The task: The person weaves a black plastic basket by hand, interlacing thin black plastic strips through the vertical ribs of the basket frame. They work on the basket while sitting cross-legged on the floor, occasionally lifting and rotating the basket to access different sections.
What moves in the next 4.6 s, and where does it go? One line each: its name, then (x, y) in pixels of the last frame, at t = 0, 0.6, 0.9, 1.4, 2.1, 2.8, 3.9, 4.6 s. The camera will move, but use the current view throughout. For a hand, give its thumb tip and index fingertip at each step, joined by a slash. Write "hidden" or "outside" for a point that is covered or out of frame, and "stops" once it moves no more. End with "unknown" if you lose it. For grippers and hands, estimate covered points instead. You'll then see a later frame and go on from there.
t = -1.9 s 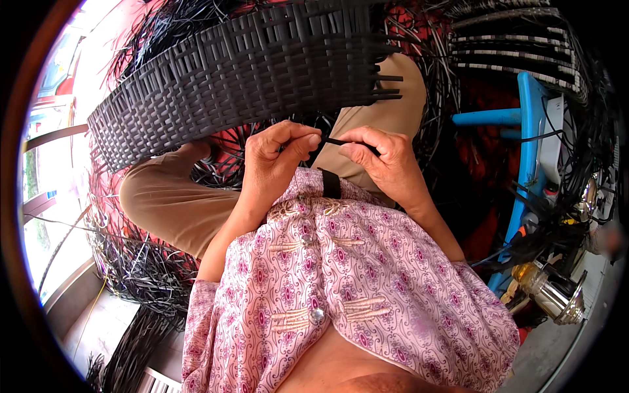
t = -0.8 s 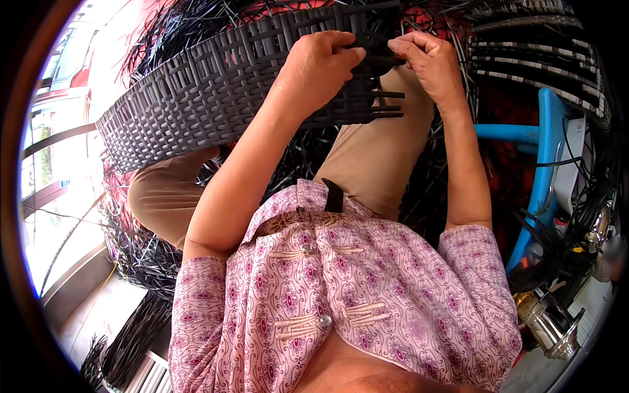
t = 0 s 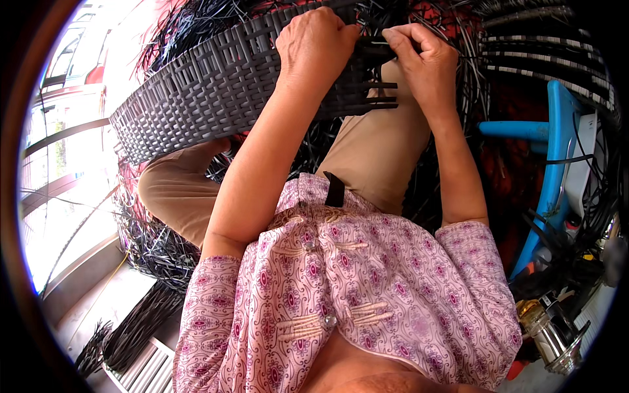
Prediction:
black woven basket panel: (252, 75) (254, 77) (255, 79) (254, 80) (251, 80) (249, 82) (229, 90) (238, 86)
thin black plastic weaving strip: (372, 40) (368, 38) (370, 40) (367, 37) (363, 34) (356, 37) (306, 30) (331, 40)
left hand: (360, 30)/(334, 34) (356, 33)/(335, 38) (355, 35)/(335, 42) (357, 42)/(337, 38) (357, 54)/(346, 35) (344, 43)/(340, 38) (287, 26)/(277, 13) (316, 38)/(302, 26)
right hand: (389, 33)/(391, 35) (381, 38)/(384, 40) (382, 37)/(384, 39) (378, 39)/(372, 38) (372, 34)/(367, 35) (366, 34)/(369, 40) (315, 36)/(314, 33) (336, 36)/(346, 38)

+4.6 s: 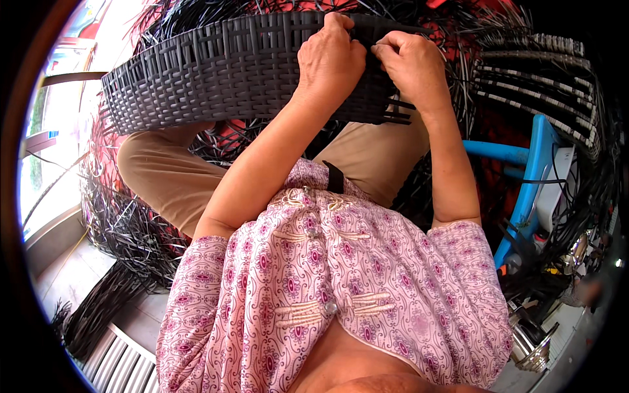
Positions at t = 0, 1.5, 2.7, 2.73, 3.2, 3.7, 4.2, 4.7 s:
black woven basket panel: (258, 67) (227, 78) (247, 69) (247, 70) (242, 69) (242, 70) (235, 71) (222, 78)
thin black plastic weaving strip: (369, 47) (313, 24) (318, 37) (318, 37) (313, 40) (318, 40) (305, 32) (274, 22)
left hand: (354, 42)/(344, 26) (294, 21)/(288, 7) (308, 36)/(299, 22) (308, 36)/(299, 22) (309, 41)/(301, 29) (308, 42)/(299, 26) (289, 36)/(277, 25) (251, 25)/(246, 9)
right hand: (376, 46)/(382, 49) (322, 23)/(317, 20) (321, 36)/(329, 35) (321, 35)/(328, 34) (320, 36)/(331, 38) (325, 37)/(333, 38) (322, 44)/(320, 22) (287, 29)/(289, 28)

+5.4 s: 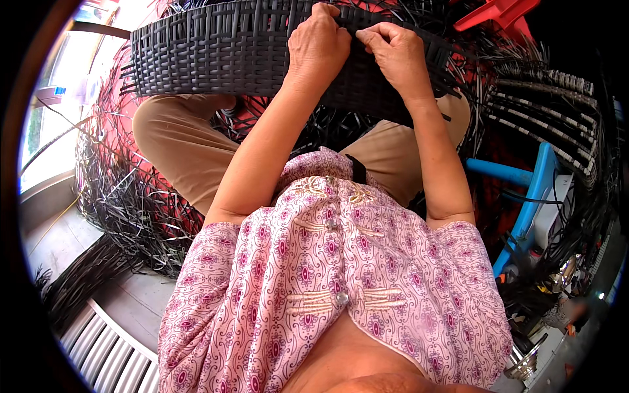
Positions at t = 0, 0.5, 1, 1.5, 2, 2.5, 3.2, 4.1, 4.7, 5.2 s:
black woven basket panel: (293, 49) (293, 48) (291, 47) (289, 47) (288, 47) (285, 48) (279, 49) (280, 50) (287, 47) (279, 50)
thin black plastic weaving strip: (354, 34) (346, 29) (344, 29) (342, 29) (340, 28) (343, 28) (346, 33) (344, 34) (347, 29) (315, 25)
left hand: (341, 29)/(331, 13) (339, 28)/(331, 14) (335, 30)/(324, 15) (333, 27)/(321, 13) (333, 30)/(330, 8) (339, 32)/(333, 5) (347, 47)/(333, 13) (346, 39)/(315, 15) (340, 24)/(324, 16) (288, 20)/(279, 13)
right hand: (359, 31)/(363, 36) (350, 29)/(360, 31) (347, 26)/(357, 25) (346, 26)/(357, 29) (346, 27)/(355, 26) (348, 28)/(353, 24) (354, 30)/(356, 29) (348, 29)/(357, 28) (349, 36)/(359, 34) (347, 41)/(346, 20)

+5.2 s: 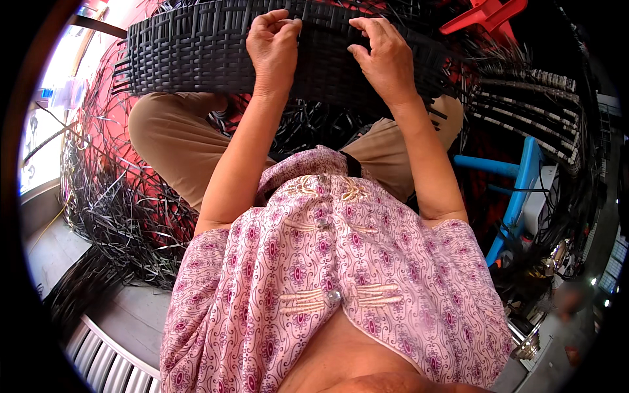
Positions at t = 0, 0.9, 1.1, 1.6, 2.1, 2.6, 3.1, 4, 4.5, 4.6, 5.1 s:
thin black plastic weaving strip: (324, 27) (311, 37) (315, 42) (328, 48) (337, 37) (326, 30) stops
left hand: (299, 20)/(289, 13) (304, 37)/(289, 22) (309, 44)/(294, 26) (316, 45)/(306, 36) (323, 27)/(310, 12) (315, 28)/(306, 14) (314, 33)/(303, 13) (319, 37)/(307, 18) (331, 31)/(314, 15) (326, 30)/(308, 12) (332, 37)/(308, 9)
right hand: (354, 44)/(355, 24) (317, 40)/(319, 34) (318, 47)/(321, 42) (332, 55)/(335, 47) (346, 34)/(345, 34) (336, 31)/(340, 34) (335, 27)/(330, 26) (333, 26)/(336, 23) (336, 26)/(331, 25) stops

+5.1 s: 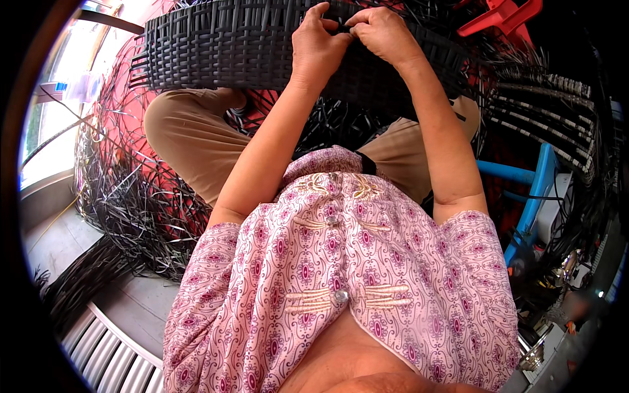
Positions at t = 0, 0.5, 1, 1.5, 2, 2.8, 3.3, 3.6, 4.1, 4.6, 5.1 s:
black woven basket panel: (307, 47) (303, 47) (300, 48) (301, 47) (298, 49) (286, 47) (290, 45) (296, 47) (300, 48) (296, 47) (280, 46)
thin black plastic weaving strip: (346, 28) (342, 27) (343, 29) (338, 25) (316, 16) (302, 2) outside (321, 18) (314, 21) (310, 22) (277, 13)
left hand: (350, 37)/(326, 9) (343, 36)/(320, 9) (343, 34)/(324, 11) (331, 25)/(315, 11) (286, 18)/(279, 9) outside (294, 9)/(293, 2) (312, 20)/(300, 9) (304, 20)/(295, 8) (301, 18)/(295, 8) (248, 16)/(243, 9)
right hand: (354, 27)/(345, 23) (350, 26)/(350, 25) (352, 24)/(350, 22) (344, 28)/(350, 30) (345, 27)/(346, 8) outside/(304, 1) (330, 3)/(326, 4) (329, 13)/(328, 16) (324, 21)/(328, 22) (319, 21)/(326, 19) (300, 3)/outside

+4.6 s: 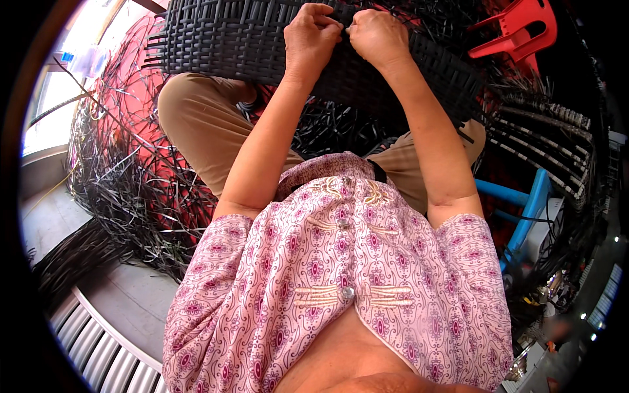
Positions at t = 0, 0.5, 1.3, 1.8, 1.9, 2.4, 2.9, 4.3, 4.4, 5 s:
black woven basket panel: (326, 51) (315, 48) (316, 47) (322, 48) (323, 48) (320, 47) (315, 47) stops
thin black plastic weaving strip: (345, 28) (318, 15) (326, 18) (324, 20) (320, 20) stops
left hand: (338, 24)/(333, 12) (288, 11)/(282, 2) (317, 20)/(305, 9) (309, 16)/(305, 5) (308, 16)/(305, 5) (309, 19)/(300, 8) (315, 30)/(303, 13) (304, 15)/outside (304, 16)/outside (307, 21)/outside
right hand: (353, 29)/(359, 28) (344, 9)/outside (334, 13)/(333, 17) (328, 17)/(332, 23) (326, 17)/(330, 21) (321, 16)/(327, 15) (317, 16)/(325, 14) (315, 20)/(322, 19) (315, 20)/(322, 18) (319, 17)/(325, 17)

